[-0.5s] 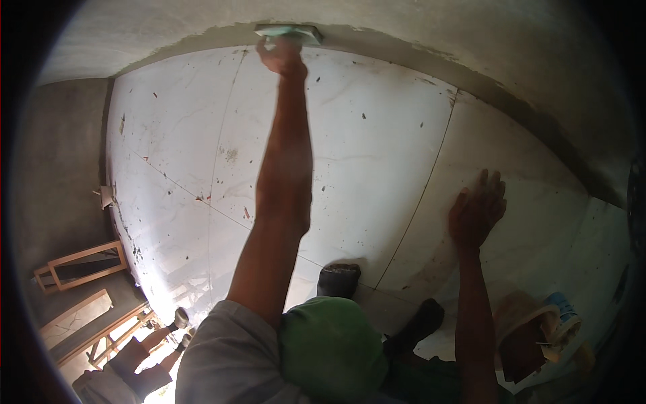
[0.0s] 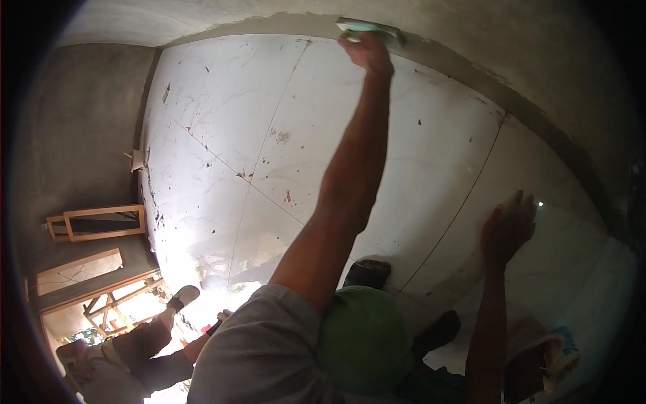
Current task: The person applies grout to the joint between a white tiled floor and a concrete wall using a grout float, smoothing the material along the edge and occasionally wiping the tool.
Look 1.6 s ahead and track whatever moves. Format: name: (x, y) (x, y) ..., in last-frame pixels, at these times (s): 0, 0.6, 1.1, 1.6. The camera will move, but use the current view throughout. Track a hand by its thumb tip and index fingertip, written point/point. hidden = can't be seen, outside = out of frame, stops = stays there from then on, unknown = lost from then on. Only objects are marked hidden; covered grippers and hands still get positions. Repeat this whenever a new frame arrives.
green grout float: (369, 30) (441, 92) (492, 134) (455, 52)
left hand: (365, 34)/(355, 32) (435, 90)/(430, 74) (492, 119)/(491, 111) (447, 59)/(427, 44)

